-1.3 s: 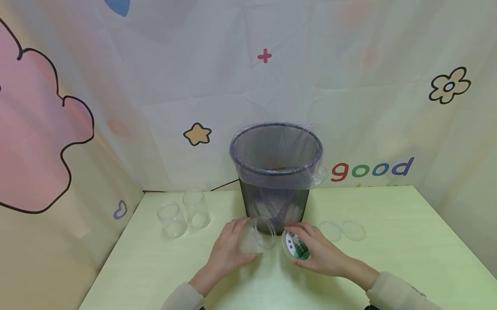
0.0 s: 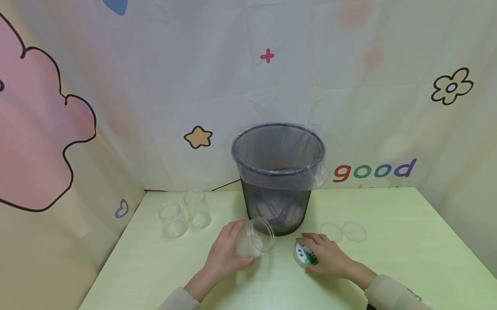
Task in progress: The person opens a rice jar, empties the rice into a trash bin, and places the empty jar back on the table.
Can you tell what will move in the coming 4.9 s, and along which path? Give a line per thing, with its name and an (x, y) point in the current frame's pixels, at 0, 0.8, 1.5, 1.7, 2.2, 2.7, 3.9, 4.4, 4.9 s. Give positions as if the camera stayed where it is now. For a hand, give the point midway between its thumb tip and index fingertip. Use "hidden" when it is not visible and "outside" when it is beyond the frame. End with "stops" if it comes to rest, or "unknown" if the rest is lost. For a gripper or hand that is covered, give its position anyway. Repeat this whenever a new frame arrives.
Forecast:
clear plastic rice jar: (254, 239) (252, 239) (243, 232) (239, 230) (228, 218) (221, 206) (208, 169) (202, 155) (209, 139)
left hand: (252, 235) (250, 235) (241, 228) (236, 226) (227, 216) (223, 204) (208, 169) (203, 155) (209, 143)
right hand: (299, 248) (300, 246) (305, 234) (307, 231) (312, 218) (321, 201) (330, 153) (324, 143) (317, 143)

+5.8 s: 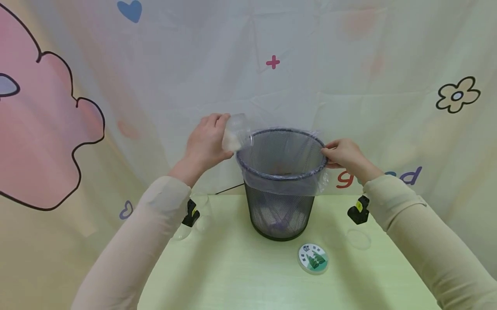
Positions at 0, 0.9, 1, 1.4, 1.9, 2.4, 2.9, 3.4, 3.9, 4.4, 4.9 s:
clear plastic rice jar: (235, 133) (255, 137) (257, 138) (260, 140) (258, 142) (257, 142) (258, 142) (260, 141) (265, 143) (270, 146) (273, 146)
left hand: (233, 136) (254, 137) (255, 138) (257, 140) (255, 141) (254, 138) (255, 135) (257, 135) (260, 136) (266, 139) (271, 142)

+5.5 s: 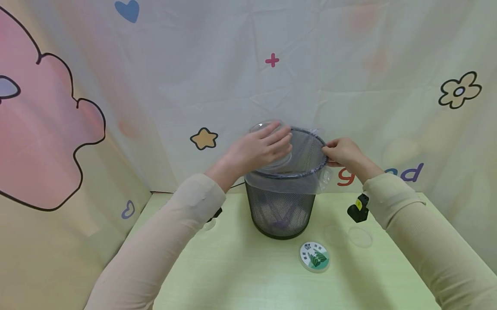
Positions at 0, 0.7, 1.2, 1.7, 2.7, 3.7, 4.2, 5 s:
clear plastic rice jar: (273, 146) (274, 149) (267, 143) (248, 135) (215, 158) (223, 206) (225, 219) (229, 222)
left hand: (276, 149) (278, 146) (266, 135) (244, 136) (214, 161) (224, 204) (228, 217) (230, 219)

